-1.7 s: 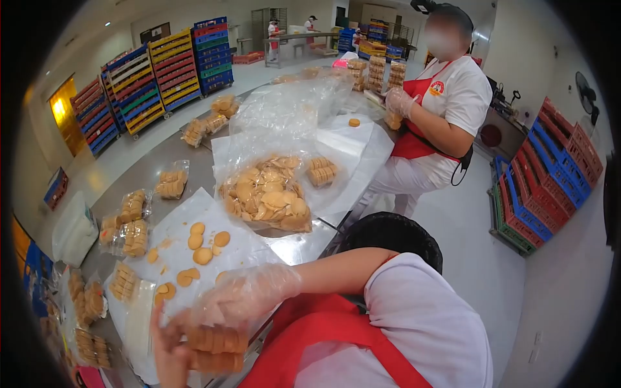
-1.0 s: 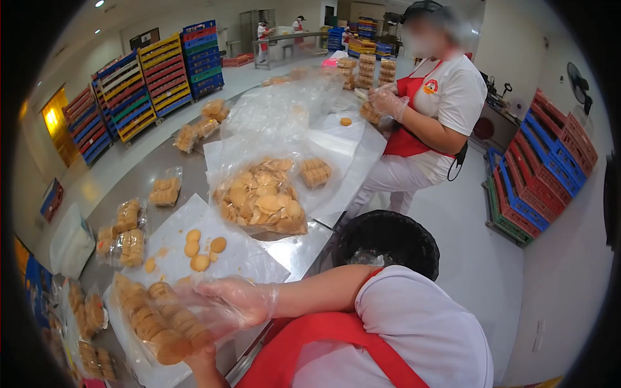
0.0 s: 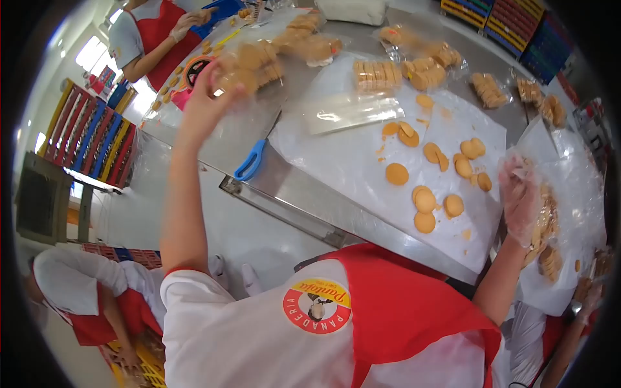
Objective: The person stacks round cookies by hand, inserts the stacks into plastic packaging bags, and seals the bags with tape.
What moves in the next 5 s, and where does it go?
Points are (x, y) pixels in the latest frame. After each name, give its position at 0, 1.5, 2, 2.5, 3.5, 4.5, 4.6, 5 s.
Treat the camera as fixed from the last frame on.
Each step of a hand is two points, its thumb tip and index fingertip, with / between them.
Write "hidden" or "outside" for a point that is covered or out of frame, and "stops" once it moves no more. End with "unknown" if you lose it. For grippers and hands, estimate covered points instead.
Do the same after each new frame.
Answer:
left hand: (244, 87)/(220, 65) (323, 131)/(321, 114) (307, 152)/(303, 136) (311, 153)/(307, 132) (315, 158)/(303, 125) (312, 154)/(303, 125) (312, 154)/(304, 125) (314, 152)/(308, 121)
right hand: (529, 167)/(520, 162) (512, 172)/(514, 169) (506, 173)/(507, 172) (508, 180)/(504, 176) (506, 172)/(500, 169) (474, 168)/(478, 149) (465, 162)/(470, 142) (465, 171)/(461, 156)

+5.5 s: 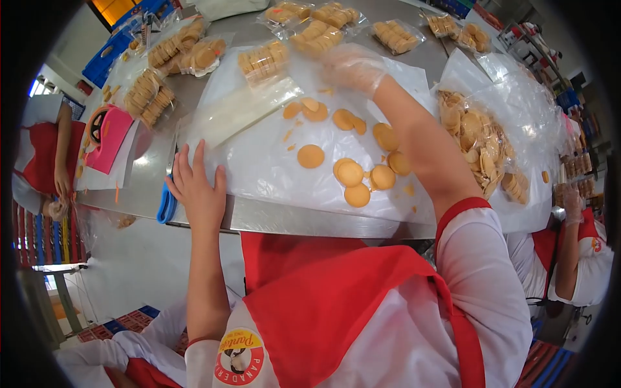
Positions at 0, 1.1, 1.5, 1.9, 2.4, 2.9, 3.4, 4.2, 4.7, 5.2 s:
tall stack of round cookies: hidden hidden hidden (365, 101) (361, 86) (298, 169) (305, 166) (384, 137) (425, 122) (388, 137)
left hand: (218, 170)/(202, 142) (217, 171)/(205, 146) (216, 171)/(201, 147) (214, 172)/(198, 149) (214, 173)/(198, 151) (208, 177)/(189, 156) (211, 176)/(190, 154) (214, 171)/(197, 148) (213, 171)/(198, 149) (216, 172)/(203, 149)
right hand: (333, 69)/(332, 64) (380, 122)/(360, 86) (348, 132)/(340, 123) (360, 122)/(345, 102) (355, 100)/(347, 83) (315, 180)/(297, 171) (308, 175)/(302, 169) (387, 153)/(381, 139) (438, 119)/(419, 100) (394, 150)/(383, 126)

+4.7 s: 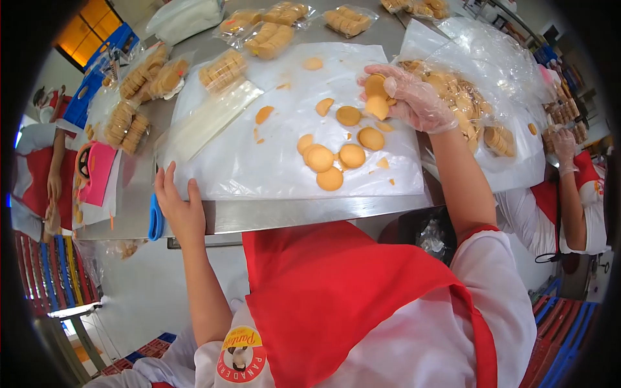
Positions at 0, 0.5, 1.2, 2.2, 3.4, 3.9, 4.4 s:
tall stack of round cookies: (377, 89) (346, 114) (382, 75) (389, 104) (377, 118) (307, 159) (334, 113)
right hand: (388, 82)/(368, 71) (354, 125)/(340, 104) (373, 88)/(366, 71) (390, 116)/(381, 98) (382, 133)/(371, 116) (318, 174)/(311, 163) (332, 135)/(320, 120)

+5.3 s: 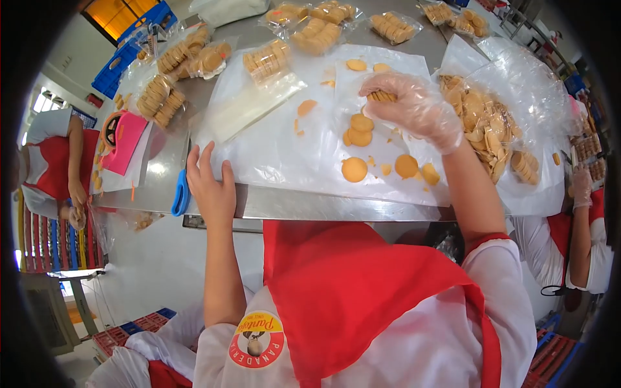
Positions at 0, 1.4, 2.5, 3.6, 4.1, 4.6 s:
tall stack of round cookies: (381, 96) (377, 93) (240, 151) (254, 147) stops
round cookie: (356, 65) (356, 65) (356, 65) (356, 65) (356, 65) (374, 80)
right hand: (371, 117)/(368, 109) (370, 94)/(361, 81) (253, 168)/(245, 159) (390, 63)/(388, 60) (398, 70)/(397, 61) (379, 81)/(375, 74)

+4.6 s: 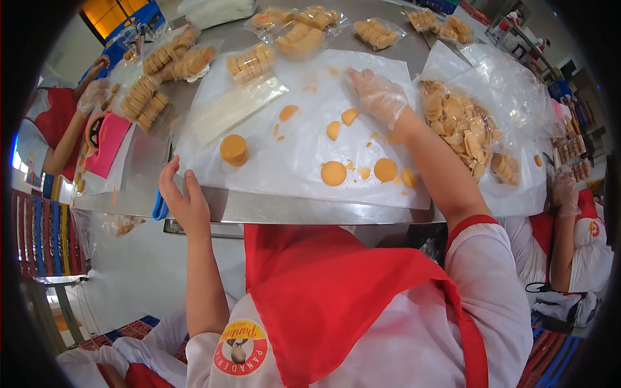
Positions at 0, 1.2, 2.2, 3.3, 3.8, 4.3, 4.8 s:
round cookie: (355, 85) (244, 131) stops
short stack of round cookies: hidden hidden (398, 105) (322, 160) (299, 206) (335, 180) hidden
left hand: (187, 173)/(177, 158) (185, 173)/(175, 159) (187, 172)/(180, 159) (183, 180)/(174, 170) (180, 182)/(171, 173) (181, 180)/(174, 168) (170, 237)/(158, 228)
right hand: (359, 86)/(356, 79) (296, 151)/(295, 144) (392, 104)/(395, 103) (336, 146)/(335, 123) (320, 201)/(321, 172) (362, 178)/(352, 153) (376, 165)/(370, 153)

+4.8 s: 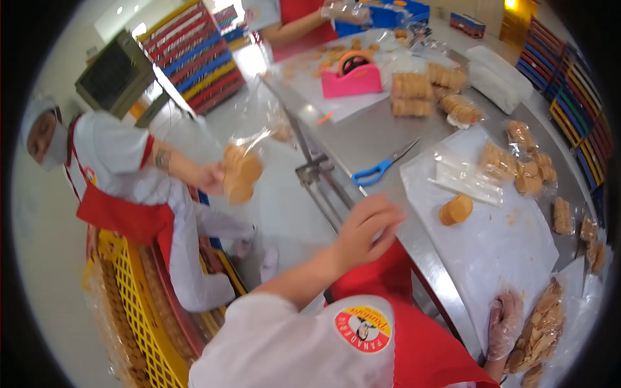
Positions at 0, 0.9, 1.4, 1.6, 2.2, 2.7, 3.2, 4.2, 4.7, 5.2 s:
short stack of round cookies: hidden hidden (503, 322) (502, 305) (493, 254) (493, 254) (493, 254) (469, 236) (473, 238) (481, 239)
left hand: (389, 220)/(398, 209) (191, 188)/(174, 176) (204, 199)/(177, 187) (328, 211)/(313, 184) (469, 240)/(478, 224) (445, 234)/(455, 222) (441, 237)/(453, 226) (445, 250)/(463, 244) (445, 257)/(465, 251) (450, 256)/(467, 252)
right hand: (501, 307)/(505, 297) (500, 310)/(503, 305) (494, 326)/(510, 304) (500, 323)/(506, 317) (504, 326)/(506, 330) (505, 321)/(504, 327) (522, 310)/(518, 319) (570, 314)/(575, 309) (579, 302)/(587, 287) unknown

